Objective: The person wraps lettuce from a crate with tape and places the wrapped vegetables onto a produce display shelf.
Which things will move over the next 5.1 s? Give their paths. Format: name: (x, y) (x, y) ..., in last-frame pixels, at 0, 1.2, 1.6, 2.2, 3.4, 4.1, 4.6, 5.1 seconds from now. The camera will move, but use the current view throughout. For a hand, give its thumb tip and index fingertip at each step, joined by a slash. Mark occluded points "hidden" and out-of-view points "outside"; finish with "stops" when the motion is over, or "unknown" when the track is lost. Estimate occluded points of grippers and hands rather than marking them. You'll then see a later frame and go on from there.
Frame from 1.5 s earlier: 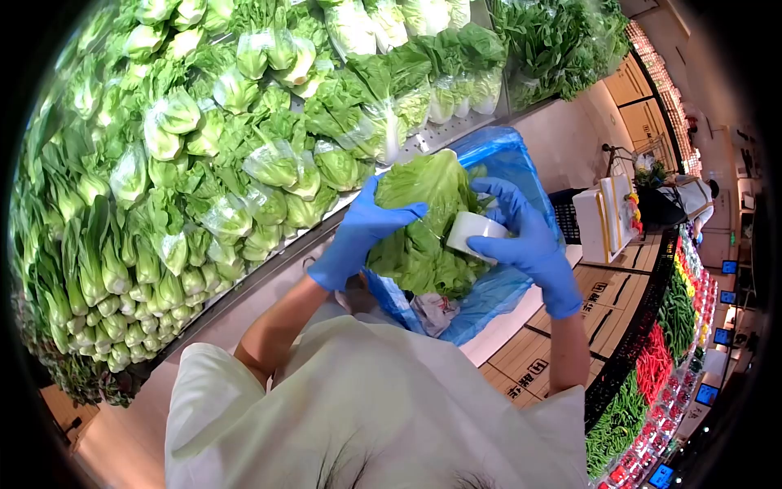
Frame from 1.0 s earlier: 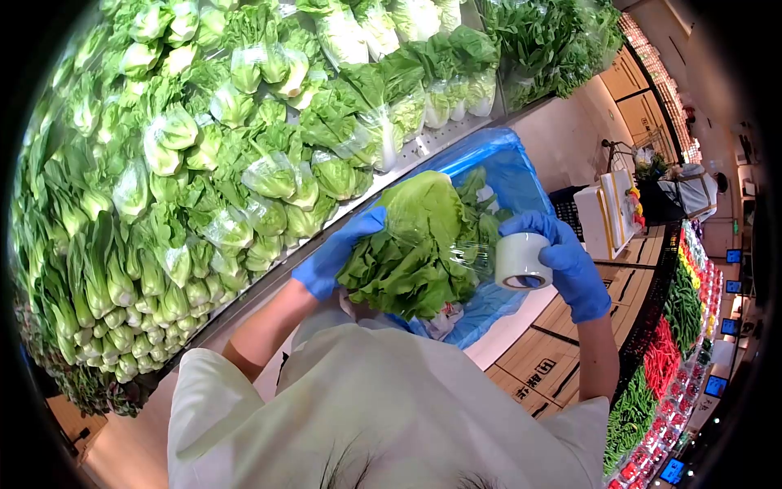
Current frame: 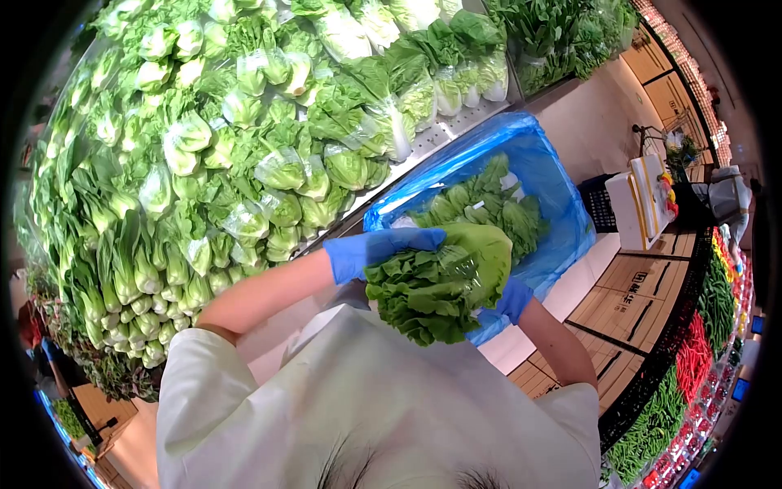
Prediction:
bunch of green lettuce: (440, 281) (423, 235) (403, 261) (348, 204) (420, 282) (380, 237) (414, 304) (390, 247)
roll of clear tape: hidden hidden (402, 172) (429, 239) (433, 202) (450, 278) (428, 233) (445, 261)
left hand: (436, 238)/(456, 250) (410, 189)/(442, 167) (399, 225)/(419, 224) (333, 174)/(354, 169) (424, 261)/(439, 230) (378, 217)/(388, 191) (417, 290)/(435, 265) (393, 226)/(402, 203)
right hand: (456, 278)/(435, 259) (456, 155)/(430, 148) (418, 173)/(395, 133) (429, 279)/(410, 202) (464, 204)/(445, 194) (451, 305)/(440, 248) (441, 256)/(421, 239) (455, 302)/(439, 225)

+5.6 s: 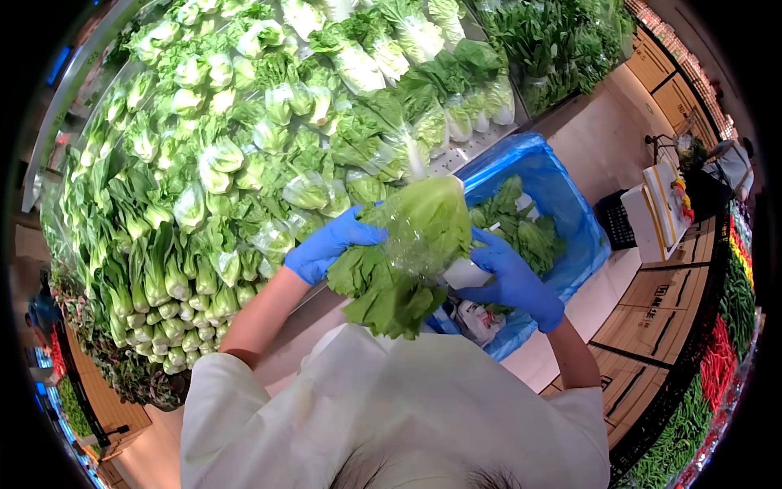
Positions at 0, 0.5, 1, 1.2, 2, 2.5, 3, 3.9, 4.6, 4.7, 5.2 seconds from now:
bunch of green lettuce: (406, 254) (424, 307) (422, 238) (425, 251) (412, 228) (400, 231) (388, 237) (377, 242) (396, 254) (396, 253) (383, 241)
roll of clear tape: (466, 273) (440, 225) (454, 243) (455, 238) (395, 281) (545, 194) (450, 220) hidden (471, 235) (470, 239) hidden
left hand: (386, 236)/(400, 201) (432, 301)/(451, 264) (419, 241)/(408, 215) (407, 234)/(419, 223) (432, 254)/(402, 225) (391, 214)/(397, 194) (384, 223)/(375, 202) (383, 226)/(364, 194) (373, 198)/(396, 198) (374, 198)/(396, 186) (367, 181)/(395, 186)
right hand: (464, 295)/(458, 246) (457, 241)/(431, 224) (459, 249)/(454, 228) (459, 245)/(452, 224) (384, 291)/(383, 271) (571, 178)/(543, 168) (441, 185)/(438, 197) (403, 231)/(415, 224) (414, 217)/(445, 223) (417, 206)/(432, 229) (435, 198)/(397, 211)

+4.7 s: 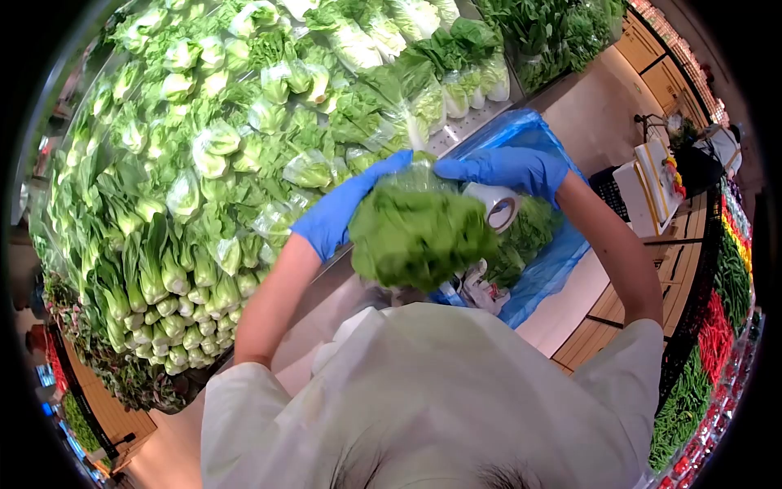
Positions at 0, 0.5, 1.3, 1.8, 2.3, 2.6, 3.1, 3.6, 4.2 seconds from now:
bunch of green lettuce: (418, 222) (403, 211) (372, 202) (365, 187) (352, 193) (349, 194) (370, 186) (321, 235) (132, 167)
roll of clear tape: (492, 205) hidden hidden hidden hidden hidden hidden hidden (268, 215)
left hand: (396, 166)/(413, 156) (387, 150)/(412, 156) (361, 176)/(356, 153) (339, 242)/(333, 203) (312, 254)/(337, 234) (310, 277)/(310, 257) (231, 309)/(242, 281) (278, 268)/(226, 218) (122, 184)/(129, 173)
right hand: (440, 173)/(451, 198) (458, 165)/(414, 181) (408, 179)/(379, 176) (399, 188)/(370, 162) (381, 197)/(357, 168) (381, 196)/(360, 168) (403, 182)/(387, 158) (353, 209)/(337, 219) (242, 163)/(247, 218)

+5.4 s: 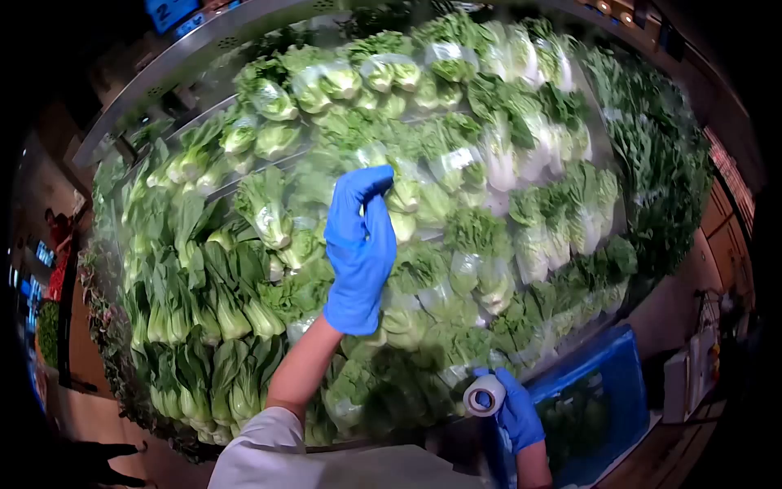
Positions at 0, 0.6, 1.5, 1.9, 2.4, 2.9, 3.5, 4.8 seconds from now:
roll of clear tape: (484, 396) outside (582, 475) (595, 457) (585, 470) hidden hidden hidden
green lettuce head: hidden (677, 424) (601, 431) (598, 423) (605, 399) stops
left hand: (373, 196)/(381, 176) (689, 458)/(656, 446) (601, 432)/(602, 414) (609, 414)/(602, 404) (554, 458)/(559, 448) (569, 458)/(579, 457) (508, 429)/(508, 422) (566, 407)/(551, 402)
right hand: (501, 368)/(480, 371) (598, 480)/(587, 478) (592, 467)/(586, 464) (603, 449)/(603, 446) (596, 463)/(593, 461) (532, 466)/(537, 467) (549, 467)/(556, 464) (562, 459)/(563, 456)

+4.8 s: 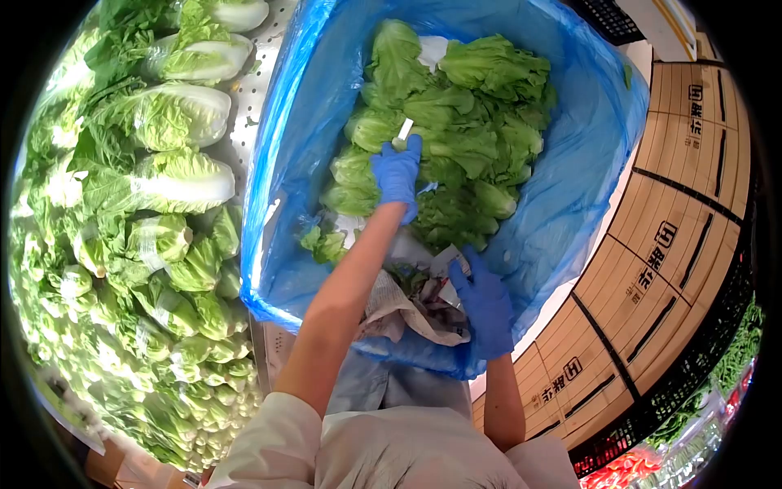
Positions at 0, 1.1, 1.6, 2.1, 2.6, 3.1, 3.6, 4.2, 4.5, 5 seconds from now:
roll of clear tape: hidden hidden hidden (457, 220) (453, 238) (486, 285) (487, 305) (486, 328) (509, 325) (531, 306)
green lettuce head: (492, 70) (492, 70) (492, 70) (492, 70) (492, 70) (492, 70) (492, 70) (492, 70) (503, 62) (468, 51)
green lettuce head: (452, 220) (452, 220) (452, 220) (452, 220) (444, 193) (414, 212) (396, 275) (490, 272) (521, 273) (543, 244)
left hand: (420, 138)/(393, 146) (389, 128)/(385, 131) (399, 143)/(404, 123) (411, 156)/(398, 162) (440, 209)/(418, 183) (371, 190)/(366, 177) (392, 338)/(375, 243) (444, 56)/(447, 70) (497, 52)/(452, 59) (490, 85)/(425, 36)
right hand: (456, 267)/(472, 245) (460, 229)/(466, 222) (470, 226)/(469, 223) (462, 180)/(451, 190) (451, 202)/(443, 207) (482, 245)/(472, 231) (418, 304)/(402, 232) (486, 310)/(495, 277) (518, 303)/(528, 274) (552, 276)/(562, 251)

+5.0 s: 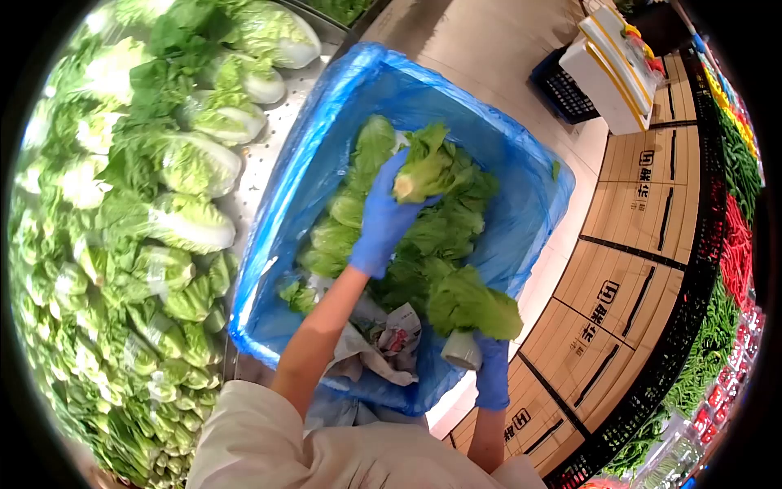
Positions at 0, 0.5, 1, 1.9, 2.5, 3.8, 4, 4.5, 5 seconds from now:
roll of clear tape: (462, 350) (441, 363) (339, 396) (301, 461) (310, 443) (319, 449) (302, 464) (248, 463) (212, 459)
green lettuce head: (428, 169) (315, 372) (272, 388) (240, 427) (269, 392) (263, 426) (246, 426) (209, 434) (198, 436)
green lettuce head: (474, 306) (412, 364) (237, 417) outside (204, 486) outside outside outside outside
left hand: (438, 195)/(400, 154) (306, 392)/(295, 349) (282, 410)/(237, 366) (267, 453)/(212, 389) (253, 389)/(249, 351) (260, 436)/(266, 393) (236, 432)/(247, 389) (218, 431)/(221, 388) (215, 434)/(215, 389)
right hand: (477, 327)/(487, 310) (446, 336)/(460, 309) (324, 370)/(325, 339) (271, 447)/(273, 397) (268, 425)/(287, 400) (282, 431)/(283, 403) (265, 450)/(268, 410) outside/(238, 422) (231, 478)/(204, 436)

